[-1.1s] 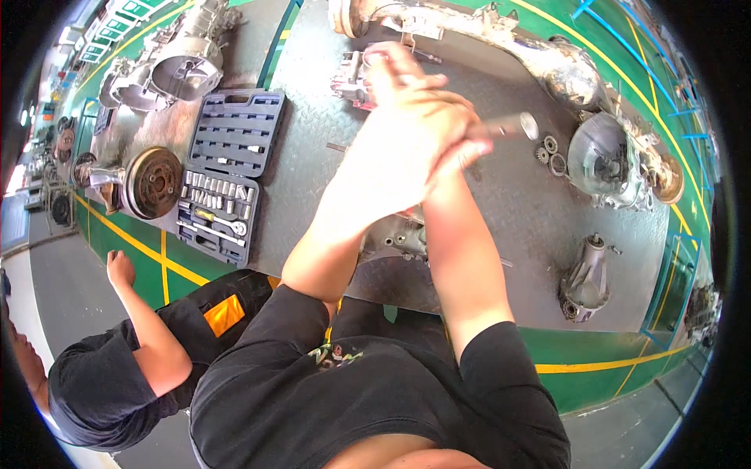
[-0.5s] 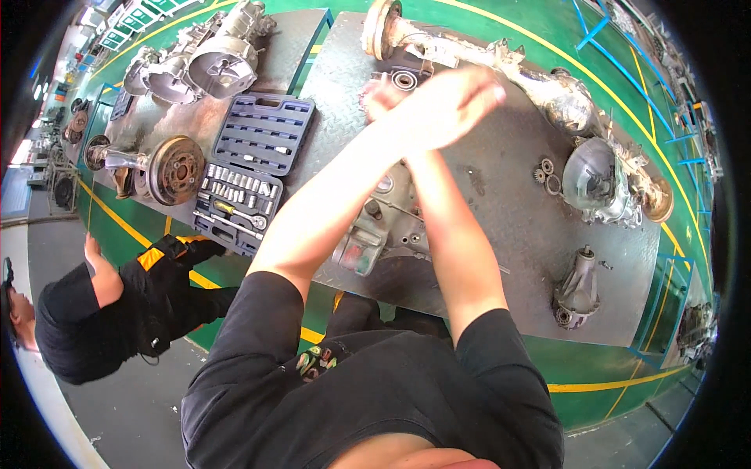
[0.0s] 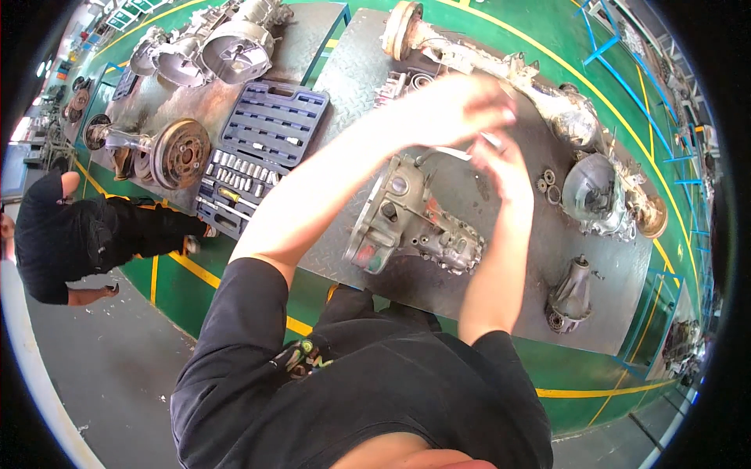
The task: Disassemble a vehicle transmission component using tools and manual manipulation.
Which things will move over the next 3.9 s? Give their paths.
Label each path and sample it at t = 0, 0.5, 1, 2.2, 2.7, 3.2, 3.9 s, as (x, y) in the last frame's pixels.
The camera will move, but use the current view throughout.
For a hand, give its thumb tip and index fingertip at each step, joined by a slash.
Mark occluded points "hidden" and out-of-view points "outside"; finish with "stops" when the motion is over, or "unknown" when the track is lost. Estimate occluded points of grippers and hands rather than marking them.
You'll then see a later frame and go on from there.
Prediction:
metal speed handle crank wrench: (479, 149) hidden hidden (482, 110) (497, 108) (569, 358) (537, 377)
left hand: (517, 118)/(507, 118) (532, 115)/(519, 109) (527, 110)/(522, 101) (507, 65)/(494, 57) (496, 78)/(500, 68) (407, 159)/(408, 155) (471, 308)/(481, 290)
right hand: (455, 142)/(453, 134) (448, 138)/(447, 118) (467, 140)/(461, 136) (465, 111)/(459, 104) (523, 94)/(501, 100) (582, 336)/(563, 351) (554, 379)/(532, 382)

